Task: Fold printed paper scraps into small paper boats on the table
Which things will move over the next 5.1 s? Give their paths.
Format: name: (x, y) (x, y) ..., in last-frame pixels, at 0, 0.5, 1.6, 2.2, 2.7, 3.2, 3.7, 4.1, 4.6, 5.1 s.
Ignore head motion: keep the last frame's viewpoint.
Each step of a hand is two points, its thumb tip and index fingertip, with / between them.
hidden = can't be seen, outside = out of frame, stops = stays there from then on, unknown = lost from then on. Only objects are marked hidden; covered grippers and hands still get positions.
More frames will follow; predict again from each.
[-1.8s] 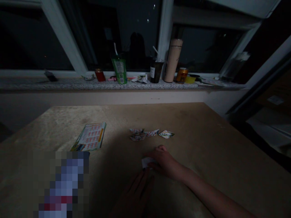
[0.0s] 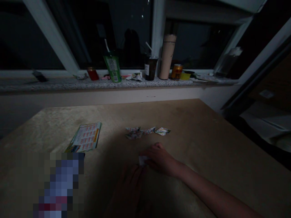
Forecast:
left hand: (147, 200)/(149, 171) (149, 207)/(149, 166) (147, 202)/(152, 166) (151, 206)/(152, 165) (149, 207)/(151, 166) (144, 198)/(148, 168) (140, 204)/(144, 167) (137, 204)/(140, 168) (139, 204)/(143, 167) (141, 201)/(145, 168)
right hand: (146, 162)/(140, 157) (146, 162)/(150, 151) (152, 156)/(153, 151) (152, 160)/(149, 158) (160, 180)/(151, 163) (160, 174)/(155, 166) (160, 174)/(154, 167) (162, 173)/(155, 167) (151, 179)/(146, 165) (155, 167)/(149, 163)

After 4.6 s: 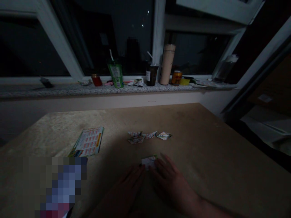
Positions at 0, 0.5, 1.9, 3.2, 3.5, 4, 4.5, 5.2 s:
left hand: (142, 212)/(146, 172) (144, 208)/(148, 173) (136, 188)/(148, 171) (140, 209)/(152, 176) (140, 211)/(153, 176) (143, 213)/(153, 177) (143, 215)/(153, 179) (146, 217)/(154, 176)
right hand: (153, 185)/(148, 170) (157, 172)/(152, 168) (154, 173)/(148, 169) (151, 166)/(155, 162) (151, 166)/(155, 162) (151, 163)/(153, 161) (151, 163)/(153, 161) (152, 166)/(150, 162)

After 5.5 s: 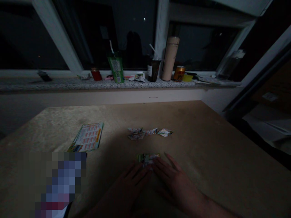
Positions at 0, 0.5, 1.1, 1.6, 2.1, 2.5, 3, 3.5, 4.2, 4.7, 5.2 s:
small folded white and green printed paper: (148, 160) (148, 161) (148, 161) (149, 160) (149, 161) (149, 161) (146, 164) (147, 164) (146, 166) stops
right hand: (160, 188)/(150, 169) (162, 189)/(154, 169) (162, 192)/(153, 169) (162, 184)/(156, 161) (162, 183)/(156, 161) (161, 179)/(158, 159) (150, 174)/(141, 161) (159, 168)/(152, 164) (154, 173)/(151, 168) (153, 177)/(151, 172) (154, 177)/(149, 169)

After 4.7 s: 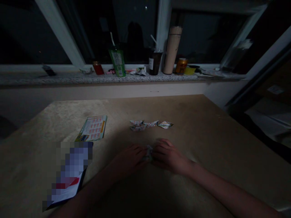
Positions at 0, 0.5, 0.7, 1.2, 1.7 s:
left hand: (147, 160)/(150, 154) (149, 161)/(147, 157) (148, 159)/(145, 158) (147, 157)/(145, 156) (148, 153)/(146, 155)
right hand: (153, 163)/(151, 159) (154, 163)/(150, 157) (153, 166)/(149, 158) (153, 163)/(155, 157) (151, 154)/(154, 154)

